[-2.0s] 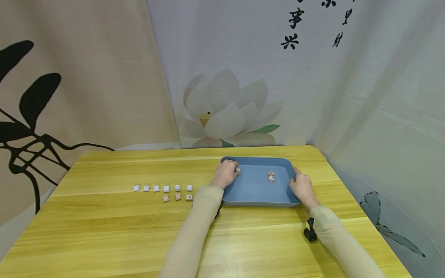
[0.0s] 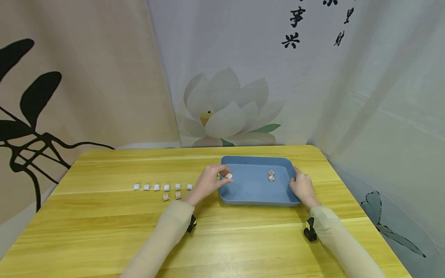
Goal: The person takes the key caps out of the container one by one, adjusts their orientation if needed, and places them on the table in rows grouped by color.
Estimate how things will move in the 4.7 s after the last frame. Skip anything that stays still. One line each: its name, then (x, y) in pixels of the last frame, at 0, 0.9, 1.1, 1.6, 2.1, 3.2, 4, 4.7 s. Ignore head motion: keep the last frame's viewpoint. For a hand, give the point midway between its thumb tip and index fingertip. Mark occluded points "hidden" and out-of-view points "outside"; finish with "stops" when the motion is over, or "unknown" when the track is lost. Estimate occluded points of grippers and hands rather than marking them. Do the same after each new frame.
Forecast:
pink keycap: (229, 176) (194, 181) (182, 182) (158, 194) (155, 197) stops
left hand: (228, 179) (194, 182) (181, 183) (156, 194) (152, 198) (242, 170) (269, 178) (270, 185)

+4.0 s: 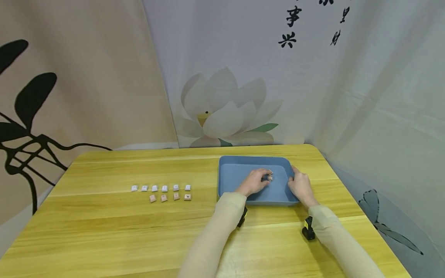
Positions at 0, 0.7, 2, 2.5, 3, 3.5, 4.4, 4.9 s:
pink keycap: (270, 178) (271, 184) (250, 175) (234, 177) (203, 178) (163, 184) (142, 198) (143, 199)
left hand: (267, 178) (268, 185) (249, 175) (231, 179) (201, 179) (162, 184) (141, 199) (140, 195)

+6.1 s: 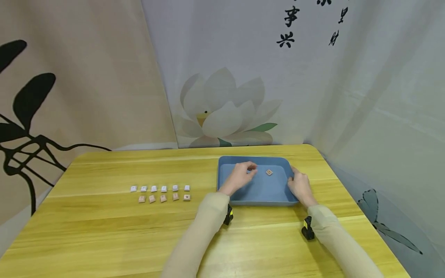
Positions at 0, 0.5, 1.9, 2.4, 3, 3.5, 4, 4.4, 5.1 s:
pink keycap: (269, 172) (269, 172) (264, 177) (258, 178) (249, 175) (239, 177) (231, 180) (219, 181) (193, 182)
left hand: (253, 168) (262, 172) (262, 177) (256, 178) (248, 176) (238, 179) (230, 182) (220, 182) (192, 183)

